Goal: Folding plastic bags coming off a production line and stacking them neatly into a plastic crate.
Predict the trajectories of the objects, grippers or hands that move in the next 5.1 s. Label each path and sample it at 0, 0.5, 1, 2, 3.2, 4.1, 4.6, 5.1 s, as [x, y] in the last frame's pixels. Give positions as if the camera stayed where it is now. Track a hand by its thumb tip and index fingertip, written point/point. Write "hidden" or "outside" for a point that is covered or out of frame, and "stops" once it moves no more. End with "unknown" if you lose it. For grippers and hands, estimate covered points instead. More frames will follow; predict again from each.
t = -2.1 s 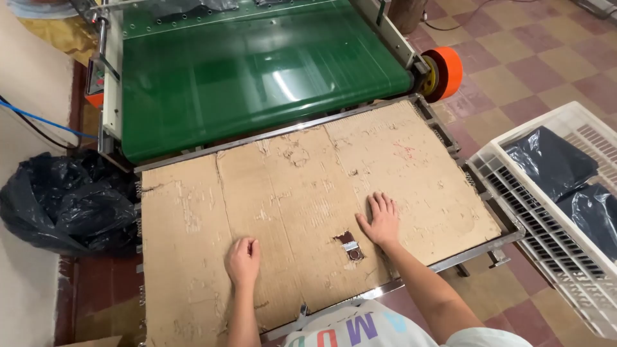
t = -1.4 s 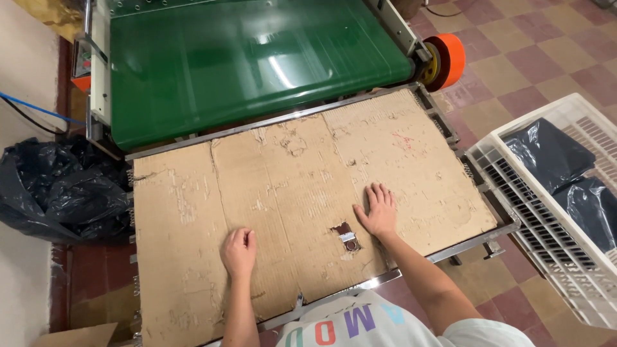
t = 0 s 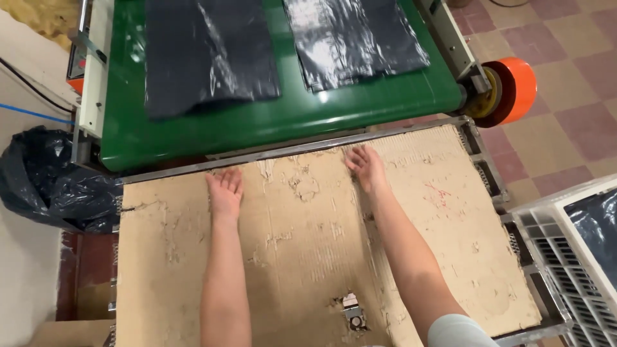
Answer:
black plastic bag: [210, 50] [192, 122] outside [206, 309] [233, 270] [239, 323] [244, 331] [247, 315]
black plastic bag: [355, 37] [372, 99] [389, 166] stops
left hand: [207, 175]/[225, 169] [201, 211]/[210, 213] unknown
right hand: [367, 144]/[362, 145] [390, 192]/[389, 196] [302, 341]/[303, 319] [325, 282]/[333, 269] [277, 182]/[289, 171] [317, 297]/[314, 296] [234, 318]/[231, 284] [261, 332]/[261, 295]

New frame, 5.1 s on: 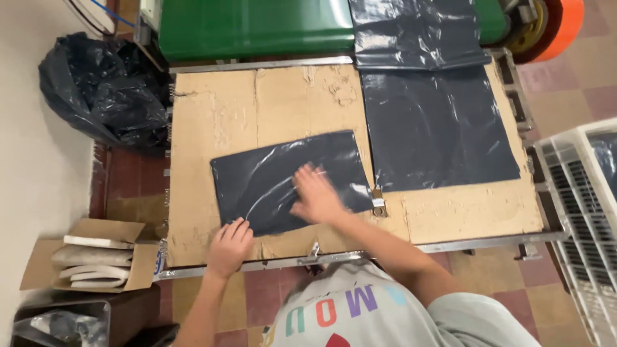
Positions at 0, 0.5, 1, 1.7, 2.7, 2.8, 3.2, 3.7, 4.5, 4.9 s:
black plastic bag: [289, 182] [293, 192] [272, 191] [278, 192] stops
black plastic bag: [427, 82] [427, 82] [427, 82] [427, 70] [460, 156] [421, 137] [386, 139] [401, 128] [402, 167] [412, 160]
left hand: [258, 238]/[249, 228] [253, 195]/[260, 207] [233, 192]/[226, 196] [417, 202]/[409, 169] [347, 159]/[349, 156] [349, 94]/[346, 93] [347, 127]/[338, 128] [426, 138]/[417, 117] [334, 120]/[346, 129] [388, 192]/[383, 176]
right hand: [296, 205]/[300, 174] [322, 221]/[319, 223] [366, 193]/[364, 189] [484, 148]/[494, 146] outside [568, 101]/[573, 97] [451, 78]/[458, 75] [449, 74]/[467, 70] [479, 175]/[478, 173] [472, 208]/[469, 183]

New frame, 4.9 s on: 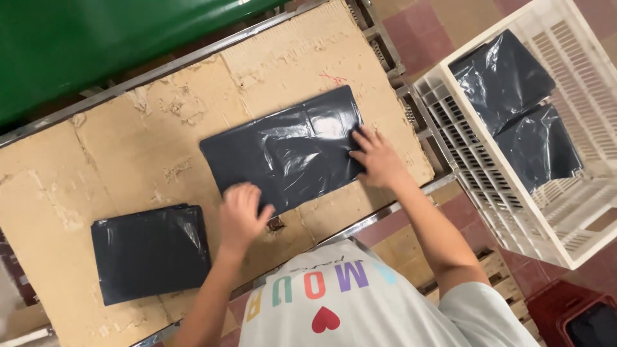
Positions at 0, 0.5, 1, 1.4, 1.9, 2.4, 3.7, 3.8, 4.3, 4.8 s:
black plastic bag: [150, 254] [150, 254] [150, 254] [150, 254] [150, 254] [157, 245] [527, 90] [518, 82] hidden hidden
black plastic bag: [285, 152] [313, 161] [340, 148] [345, 160] [168, 233] [156, 242] [527, 88] [518, 80] [514, 80] [480, 90]
left hand: [266, 202]/[253, 188] [316, 190]/[307, 191] [300, 137]/[288, 141] [308, 147]/[303, 148] [114, 254]/[99, 259] [116, 239]/[94, 246] [469, 84]/[466, 71] [467, 75]/[466, 61] [463, 119]/[461, 92] [459, 95]/[445, 94]
right hand: [359, 179]/[348, 156] [312, 221]/[306, 208] [362, 176]/[360, 183] [359, 174]/[361, 171] [222, 226]/[219, 215] [193, 239]/[201, 223] [533, 103]/[533, 101] [524, 94]/[523, 92] [510, 83]/[547, 57] [469, 85]/[484, 47]

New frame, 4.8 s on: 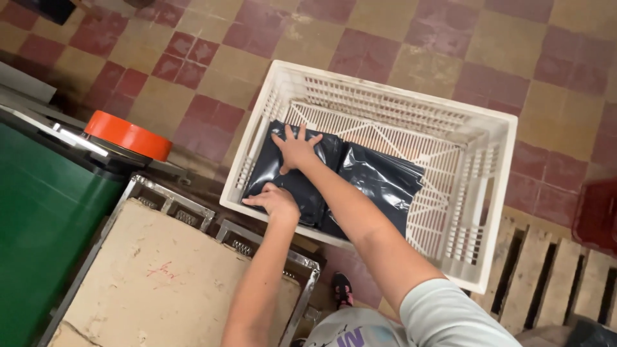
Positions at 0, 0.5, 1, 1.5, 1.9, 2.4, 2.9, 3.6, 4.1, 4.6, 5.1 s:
black plastic bag: [294, 173] [296, 169] [301, 151] stops
left hand: [278, 194]/[272, 196] [280, 196]/[275, 193] [241, 340]/[238, 344] outside outside outside outside outside outside outside outside
right hand: [284, 174]/[272, 136] [280, 172]/[274, 135] [221, 302]/[215, 290] outside outside outside outside outside [117, 343]/[122, 331] [82, 303]/[92, 297] [54, 282]/[78, 275]

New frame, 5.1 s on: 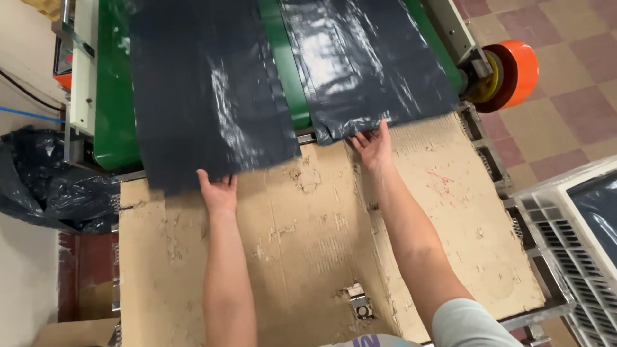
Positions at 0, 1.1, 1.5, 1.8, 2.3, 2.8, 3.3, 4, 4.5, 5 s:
black plastic bag: [212, 92] [217, 329] [214, 316] [214, 319] [210, 330] outside hidden [255, 286] [240, 292] outside
black plastic bag: [366, 63] [395, 197] stops
left hand: [198, 167]/[212, 168] outside [248, 338]/[225, 328] [257, 338]/[235, 326] outside/[261, 332] outside outside [200, 269]/[191, 269] [200, 339]/[197, 337] outside
right hand: [383, 118]/[370, 127] [295, 213]/[308, 206] [295, 217]/[302, 216] [299, 217]/[302, 218] [304, 221]/[317, 211] [293, 316]/[284, 297] outside [318, 190]/[323, 185] [364, 275]/[365, 272] [360, 306]/[368, 295]

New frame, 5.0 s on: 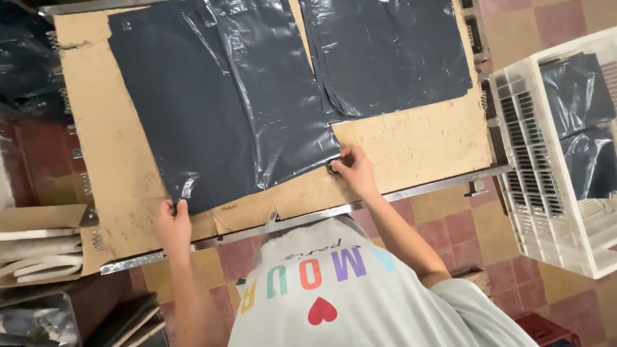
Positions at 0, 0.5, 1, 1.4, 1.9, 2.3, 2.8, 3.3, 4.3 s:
black plastic bag: [231, 99] [228, 104] [230, 109] [230, 101] [242, 148] [245, 158] [249, 154] [268, 167] [233, 169]
black plastic bag: [386, 50] [386, 50] [386, 50] [386, 50] [386, 50] [386, 50] [386, 50] [386, 50] outside
left hand: [181, 202]/[176, 205] [187, 199]/[177, 199] [269, 135]/[249, 108] [262, 116]/[247, 99] [128, 126]/[163, 123] [239, 136]/[222, 118] [223, 223]/[212, 207] [213, 151]/[231, 168] [335, 91]/[327, 94]
right hand: [332, 163]/[340, 155] [335, 165]/[340, 161] [281, 63]/[295, 33] [263, 29]/[270, 14] [311, 136]/[310, 136] [268, 132]/[257, 119] [254, 186]/[254, 150] [296, 202]/[302, 210] [454, 73]/[471, 66]

